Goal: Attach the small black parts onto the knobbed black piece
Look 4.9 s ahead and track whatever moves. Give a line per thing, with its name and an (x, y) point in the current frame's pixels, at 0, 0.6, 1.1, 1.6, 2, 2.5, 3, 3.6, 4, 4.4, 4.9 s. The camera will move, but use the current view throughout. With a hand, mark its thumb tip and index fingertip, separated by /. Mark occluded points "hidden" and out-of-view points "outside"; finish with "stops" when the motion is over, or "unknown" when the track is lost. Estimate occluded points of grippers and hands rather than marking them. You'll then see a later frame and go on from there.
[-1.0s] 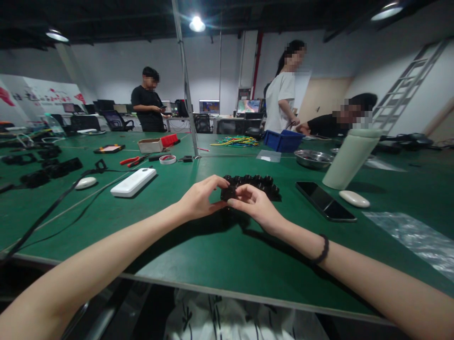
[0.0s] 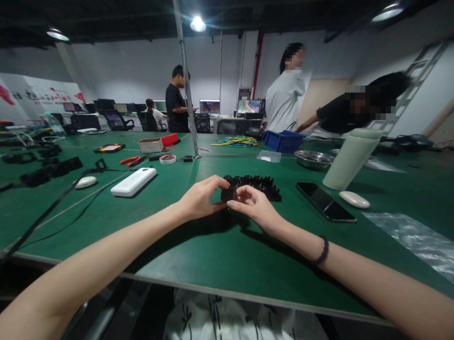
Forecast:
small black plastic part: (227, 195) (226, 194) (224, 191) (214, 182) (210, 188) (208, 196) (208, 196) (209, 198) (210, 201) (212, 203) (214, 206)
small black plastic part: hidden hidden hidden (226, 204) (230, 209) (232, 211) stops
left hand: (228, 202)/(227, 192) (227, 202)/(227, 191) (228, 198)/(226, 186) (220, 189)/(215, 178) (216, 193)/(207, 186) (212, 200)/(203, 193) (212, 201)/(204, 193) (215, 204)/(206, 195) (213, 206)/(209, 197) (212, 209)/(210, 199) (215, 213)/(212, 202)
right hand: (226, 206)/(236, 197) (226, 207)/(233, 199) (229, 200)/(231, 195) (229, 206)/(227, 199) (228, 213)/(220, 205) (230, 215)/(223, 208) (229, 216)/(225, 211) (229, 216)/(227, 212) (228, 215)/(227, 212) (229, 216)/(222, 208) (231, 218)/(226, 210)

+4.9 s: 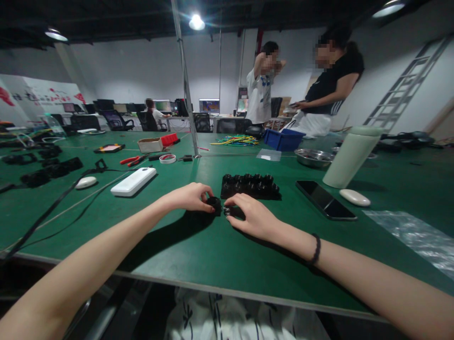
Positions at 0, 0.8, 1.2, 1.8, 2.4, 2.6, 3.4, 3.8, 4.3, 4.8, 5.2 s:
left hand: (214, 211)/(212, 201) (219, 215)/(217, 204) (222, 217)/(219, 205) (226, 221)/(218, 209) (227, 221)/(219, 208) (225, 221)/(218, 209) (225, 221)/(218, 209) (226, 221)/(218, 209) (226, 222)/(220, 210) (216, 214)/(212, 204) (212, 205)/(210, 196)

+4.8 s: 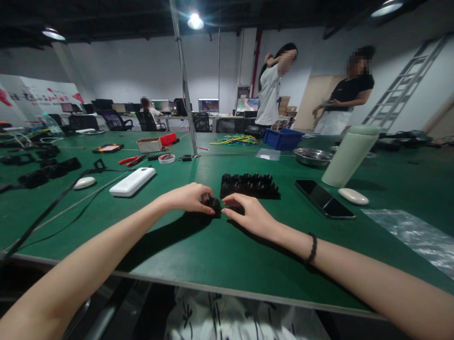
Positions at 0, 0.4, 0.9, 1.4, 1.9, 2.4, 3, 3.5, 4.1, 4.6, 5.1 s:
small black plastic part: (213, 206) (210, 199) (212, 192) (214, 189) (214, 189) (215, 187) (213, 188) (210, 190) hidden hidden hidden
small black plastic part: (236, 210) (236, 210) (234, 209) (243, 192) hidden hidden hidden hidden hidden hidden hidden
left hand: (215, 213)/(211, 204) (211, 204)/(209, 196) (211, 196)/(211, 188) (213, 193)/(212, 186) (221, 195)/(214, 182) (222, 191)/(215, 180) (218, 186)/(219, 182) (214, 182)/(214, 181) (225, 185)/(225, 182) (218, 189)/(217, 184) (230, 206)/(229, 190)
right hand: (224, 211)/(222, 205) (225, 209)/(223, 206) (225, 212)/(223, 207) (240, 196)/(237, 189) (272, 191)/(268, 180) (272, 191)/(267, 182) (259, 183)/(255, 179) (234, 203)/(231, 193) (223, 207)/(225, 193) (223, 210)/(226, 195) (226, 208)/(223, 192)

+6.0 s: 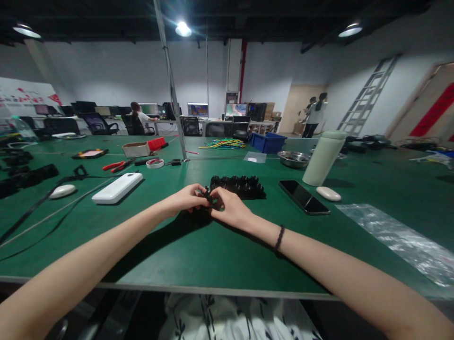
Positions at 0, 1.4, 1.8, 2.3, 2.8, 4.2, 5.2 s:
small black plastic part: (210, 200) (218, 209) stops
small black plastic part: hidden hidden hidden hidden (226, 189) (213, 180) (203, 187)
left hand: (211, 204)/(207, 195) (210, 190)/(206, 179) (210, 188)/(204, 184) (206, 190)/(200, 184) (205, 188)/(200, 180) (214, 188)/(212, 177) (207, 188)/(208, 181)
right hand: (211, 211)/(209, 200) (209, 184)/(205, 177) (209, 185)/(205, 180) (218, 190)/(213, 187) (229, 194)/(223, 189) (218, 185)/(217, 177) (240, 193)/(235, 189)

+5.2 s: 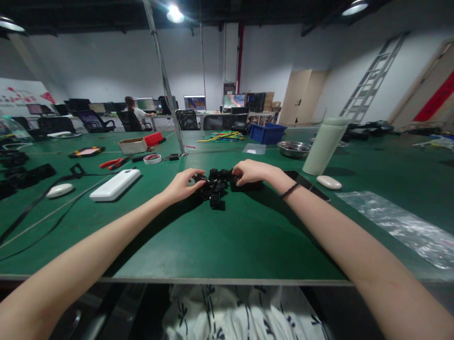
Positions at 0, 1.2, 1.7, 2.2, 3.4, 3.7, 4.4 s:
small black plastic part: (235, 179) (211, 173) (205, 178) hidden hidden hidden hidden
small black plastic part: hidden hidden hidden (243, 181) (210, 174) (212, 173) hidden
left hand: (205, 181)/(206, 175) (209, 182)/(208, 171) (208, 183)/(209, 170) (208, 183)/(209, 170) (212, 183)/(211, 168) (211, 181)/(208, 168) (206, 180)/(212, 167)
right hand: (239, 185)/(234, 181) (216, 175)/(215, 167) (233, 185)/(228, 178) (250, 186)/(243, 177) (216, 180)/(212, 172) (220, 175)/(217, 169) (238, 175)/(232, 169)

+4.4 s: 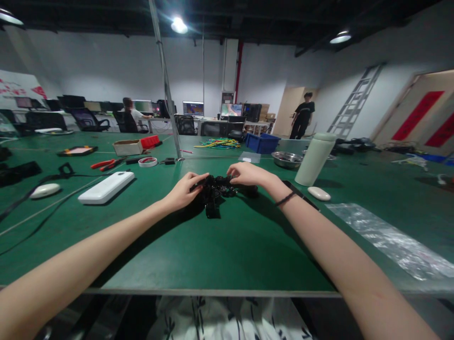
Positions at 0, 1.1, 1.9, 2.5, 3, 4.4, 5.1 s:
small black plastic part: hidden (239, 180) (206, 180) (204, 180) hidden hidden hidden
small black plastic part: hidden hidden hidden hidden hidden (232, 170) (204, 177)
right hand: (234, 183)/(228, 176) (239, 185)/(236, 178) (212, 187)/(209, 179) (219, 188)/(212, 181) (215, 183)/(209, 168) (232, 171)/(227, 165) (208, 180)/(209, 168)

